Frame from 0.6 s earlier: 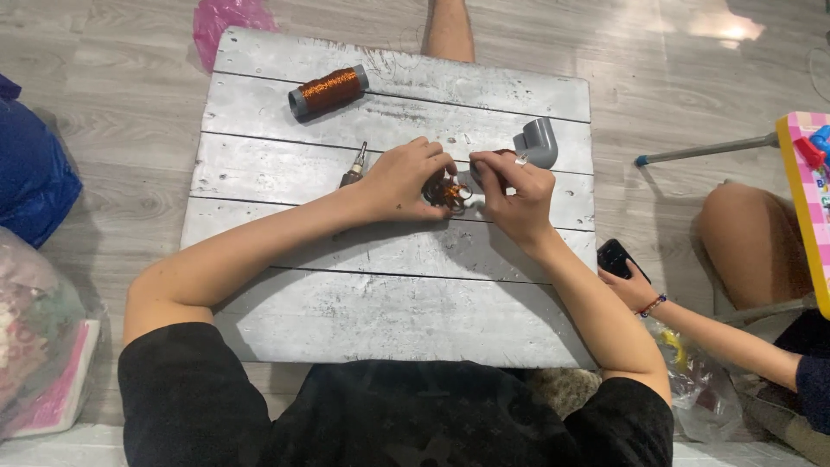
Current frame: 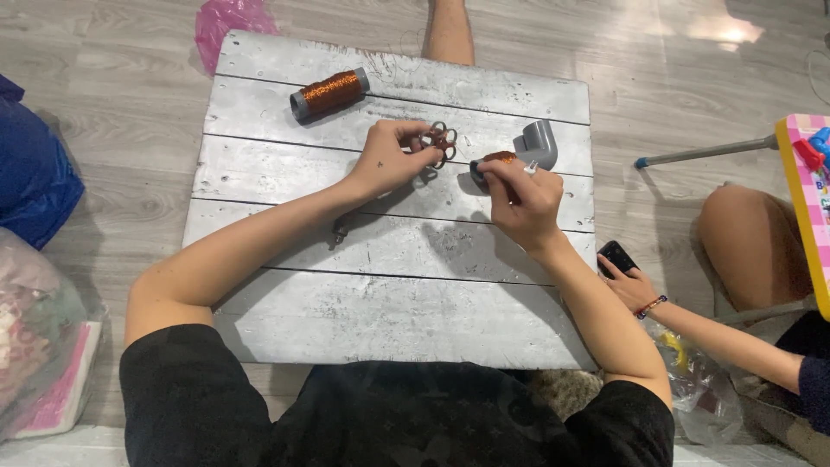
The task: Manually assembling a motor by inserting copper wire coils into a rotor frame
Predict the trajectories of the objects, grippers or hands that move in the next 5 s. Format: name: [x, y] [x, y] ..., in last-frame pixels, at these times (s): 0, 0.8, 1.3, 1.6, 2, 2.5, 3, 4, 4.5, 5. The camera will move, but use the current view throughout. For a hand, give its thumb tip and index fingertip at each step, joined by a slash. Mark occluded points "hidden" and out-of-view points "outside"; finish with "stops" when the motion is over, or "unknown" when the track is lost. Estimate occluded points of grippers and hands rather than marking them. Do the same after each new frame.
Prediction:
metal ring rotor frame with copper windings: [437, 143] [456, 188] [454, 192] [459, 194] [459, 183] [454, 139] [454, 141] [453, 145] stops
left hand: [437, 155]/[440, 142] [449, 192]/[476, 176] [458, 203]/[483, 181] [459, 199]/[475, 178] [457, 180]/[466, 150] [451, 145]/[443, 128] [449, 141]/[445, 128] [451, 148]/[449, 136] [455, 159]/[452, 147] [459, 157]/[454, 145]
right hand: [489, 164]/[480, 165] [499, 152]/[486, 154] [502, 146]/[491, 145] [499, 149]/[490, 149] [475, 161]/[474, 170] [452, 176]/[455, 185] [462, 182]/[461, 185] [474, 181]/[470, 153] [465, 189]/[463, 160] [456, 198]/[458, 156]

